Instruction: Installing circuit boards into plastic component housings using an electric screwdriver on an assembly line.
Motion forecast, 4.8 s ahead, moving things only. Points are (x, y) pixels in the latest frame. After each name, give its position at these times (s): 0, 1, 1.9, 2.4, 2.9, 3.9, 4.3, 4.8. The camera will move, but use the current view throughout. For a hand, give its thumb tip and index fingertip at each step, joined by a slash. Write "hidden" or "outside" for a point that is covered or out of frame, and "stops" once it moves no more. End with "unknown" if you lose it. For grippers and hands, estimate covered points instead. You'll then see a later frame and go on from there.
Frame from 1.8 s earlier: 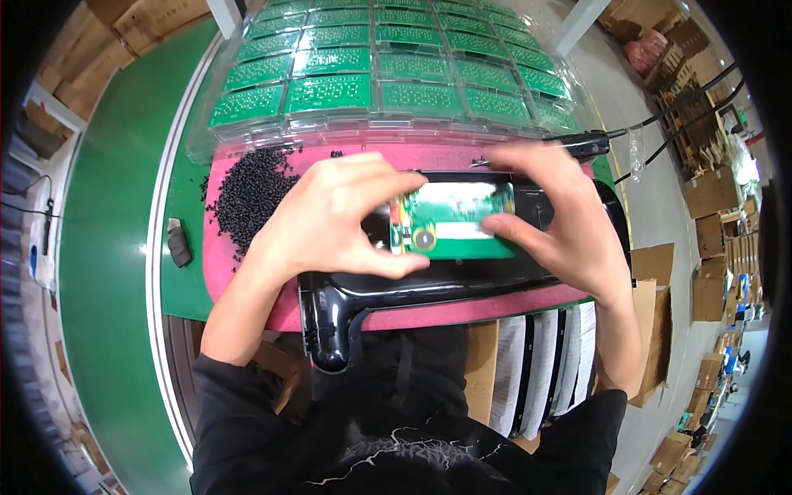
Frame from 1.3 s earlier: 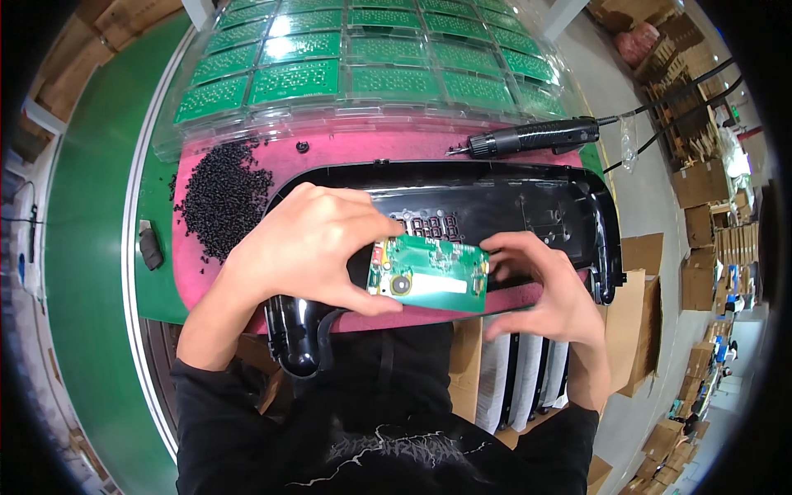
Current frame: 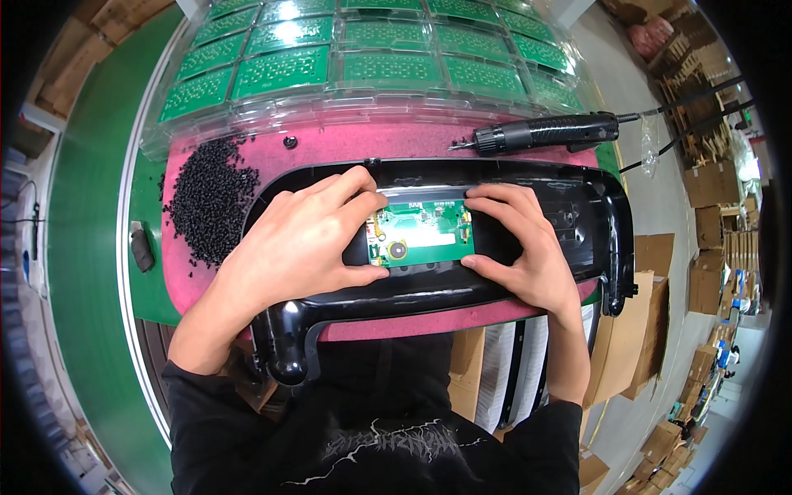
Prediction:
black electric screwdriver: (544, 132) (548, 120) (510, 130) (543, 211) (517, 184) (543, 165) (516, 149) (515, 232)
left hand: (369, 266)/(378, 203) (398, 259)/(382, 189) (377, 209)/(379, 192) (390, 226)/(386, 214) (378, 221)/(376, 196) (388, 246)/(389, 230) (387, 240)/(389, 227) (403, 246)/(397, 232)
right hand: (473, 259)/(473, 204) (603, 117)/(626, 98) (617, 109)/(567, 58) (694, 232)/(653, 157) (661, 244)/(612, 139) (611, 156)/(574, 116) (565, 167)/(544, 104) (672, 265)/(652, 195)

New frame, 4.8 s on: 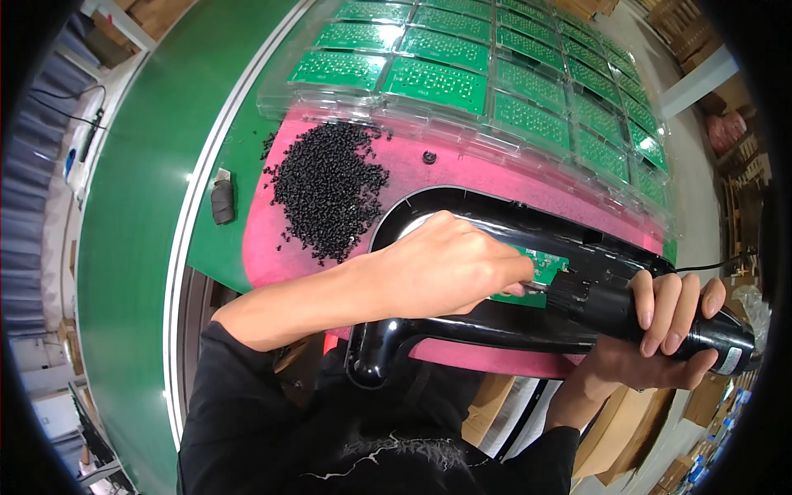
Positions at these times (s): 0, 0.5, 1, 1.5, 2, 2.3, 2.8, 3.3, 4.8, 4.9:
black electric screwdriver: (643, 318) (647, 313) (633, 297) (615, 267) (626, 263) (645, 295) (639, 309) (634, 318) (605, 329) (608, 333)
left hand: (508, 290)/(506, 277) (506, 274)/(507, 258) (383, 184)/(387, 159) (379, 161)/(386, 153) (376, 136)/(389, 127) (489, 210)/(496, 199) (500, 258)/(507, 255) (505, 264)/(510, 261) (506, 249)/(493, 237) (506, 255)/(496, 241)
right hand: (706, 362)/(707, 309) (704, 370)/(712, 301) (657, 325)/(665, 255) (592, 284)/(603, 210) (628, 269)/(624, 208) (714, 303)/(701, 269) (718, 336)/(706, 296) (705, 363)/(700, 311) (623, 385)/(628, 298) (623, 392)/(632, 304)

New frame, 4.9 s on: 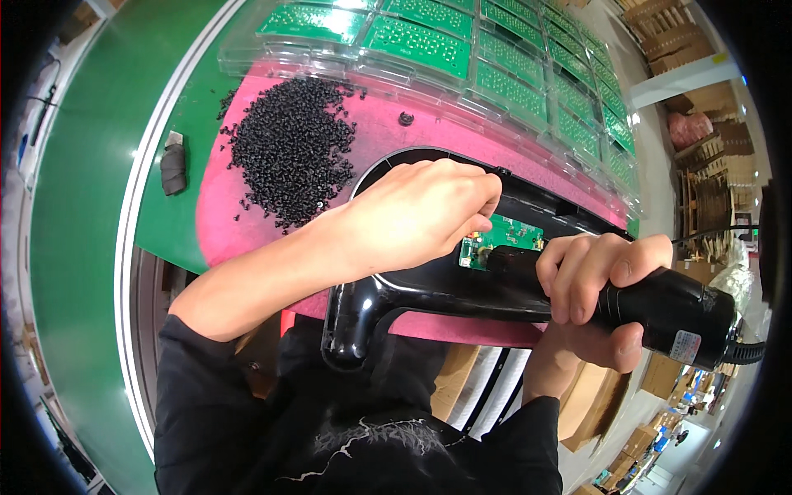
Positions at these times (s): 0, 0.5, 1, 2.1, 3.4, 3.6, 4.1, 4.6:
black electric screwdriver: (613, 297) (604, 286) (628, 306) (653, 279) (618, 301) stops
left hand: (484, 221)/(474, 207) (482, 230)/(476, 215) (483, 258)/(484, 241) (445, 264)/(490, 214) (474, 255)/(469, 240) (471, 264)/(465, 243) (471, 270)/(474, 245) (468, 276)/(473, 249)
right hand: (634, 352)/(631, 269) (585, 352)/(584, 251) (682, 368)/(684, 303) (672, 328)/(667, 272) (673, 362)/(681, 301) (662, 368)/(672, 306) (669, 370)/(679, 305) (662, 373)/(674, 304)

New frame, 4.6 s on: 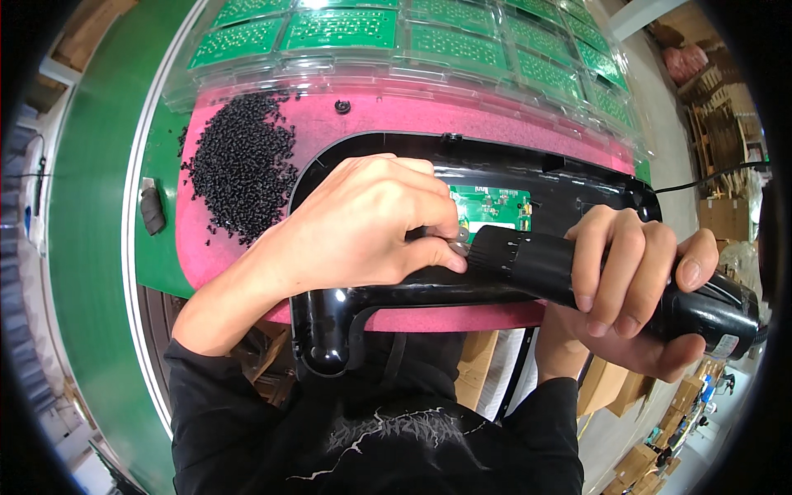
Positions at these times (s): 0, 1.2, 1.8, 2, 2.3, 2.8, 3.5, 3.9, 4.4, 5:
green circuit board: (485, 213) (485, 213) (485, 213) (485, 213) (472, 257) (182, 177) (90, 296) (75, 326) stops
black plastic housing: (473, 224) (473, 224) (473, 224) (475, 226) (476, 252) (237, 7) (65, 265) (74, 313) stops
black electric screwdriver: (613, 280) (662, 250) (659, 242) (650, 198) (610, 133) (578, 145) stops
black plastic housing: hidden hidden hidden hidden hidden hidden (462, 315) (491, 343) (571, 307) (461, 243)
green circuit board: hidden hidden hidden hidden hidden hidden hidden hidden (620, 148) (598, 71)
left hand: (442, 261)/(439, 231) (418, 253)/(451, 186) (430, 229)/(454, 166) (390, 163)/(398, 125) (399, 198)/(393, 175) (89, 230)/(70, 203) (70, 234)/(48, 237) (176, 136)/(176, 98) (453, 164)/(455, 139) (376, 188)/(363, 168)
right hand: (680, 372)/(694, 274) (684, 316)/(676, 235) (666, 316)/(653, 233) (718, 197)/(670, 144) (676, 152)/(656, 137) (630, 361)/(646, 366) (475, 346)/(482, 339) (485, 373)/(485, 379) (553, 397)/(561, 386) (614, 91)/(610, 62)

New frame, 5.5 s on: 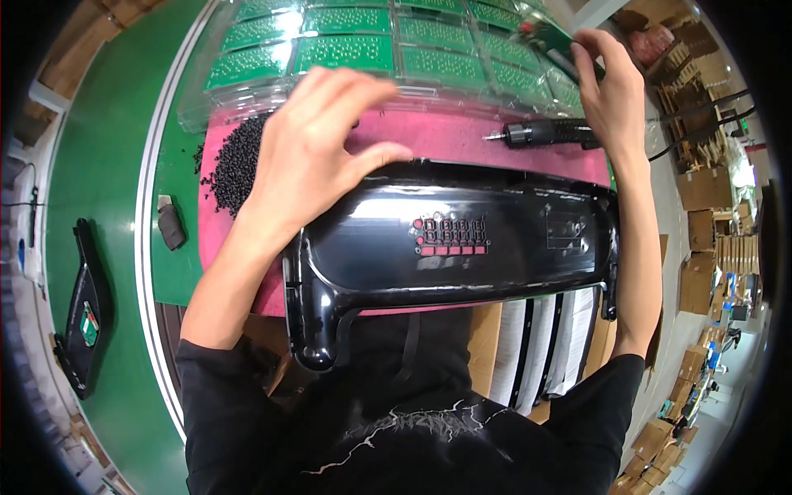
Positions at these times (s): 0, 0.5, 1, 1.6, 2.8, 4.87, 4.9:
black electric screwdriver: (551, 132) (551, 132) (551, 132) (551, 132) (551, 132) (560, 182) (559, 180)
green circuit board: (557, 47) (478, 179) (457, 277) (443, 226) (433, 221) stops
left hand: (394, 150)/(387, 91) (396, 199)/(421, 125) (388, 285)/(420, 233) (381, 249)/(399, 195) (391, 198)/(384, 158) (400, 199)/(410, 166) (399, 203)/(411, 167)
right hand: (576, 47)/(580, 40) (536, 168)/(538, 144) (498, 325)/(511, 259) (490, 255)/(494, 207) (546, 209)/(572, 150) (695, 174)/(642, 121) (692, 171)/(637, 117)

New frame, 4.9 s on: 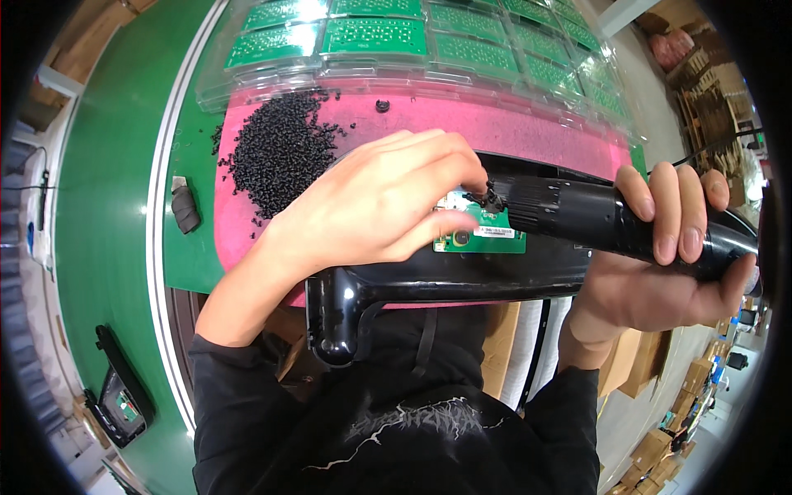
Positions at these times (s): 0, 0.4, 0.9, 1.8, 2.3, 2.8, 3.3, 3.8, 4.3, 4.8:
black electric screwdriver: (625, 223) (608, 230) (635, 212) (630, 213) (632, 259) (605, 218) (590, 206) (578, 186) (618, 252) (583, 251)
left hand: (454, 221)/(472, 185) (452, 201)/(465, 186) (460, 210)/(450, 194) (456, 235)/(449, 220) (475, 236)/(475, 215) (456, 200)/(455, 181) (438, 187)/(422, 178) (424, 208)/(405, 198) (454, 229)/(460, 206) (429, 196)/(443, 180)
right hand: (749, 273)/(721, 200) (733, 256)/(691, 181) (696, 189)/(650, 158) (695, 197)/(641, 160) (729, 326)/(723, 267) (726, 278)/(678, 179) (651, 228)/(573, 151) (626, 172)/(537, 122) (732, 338)/(716, 245) (632, 350)/(570, 234)

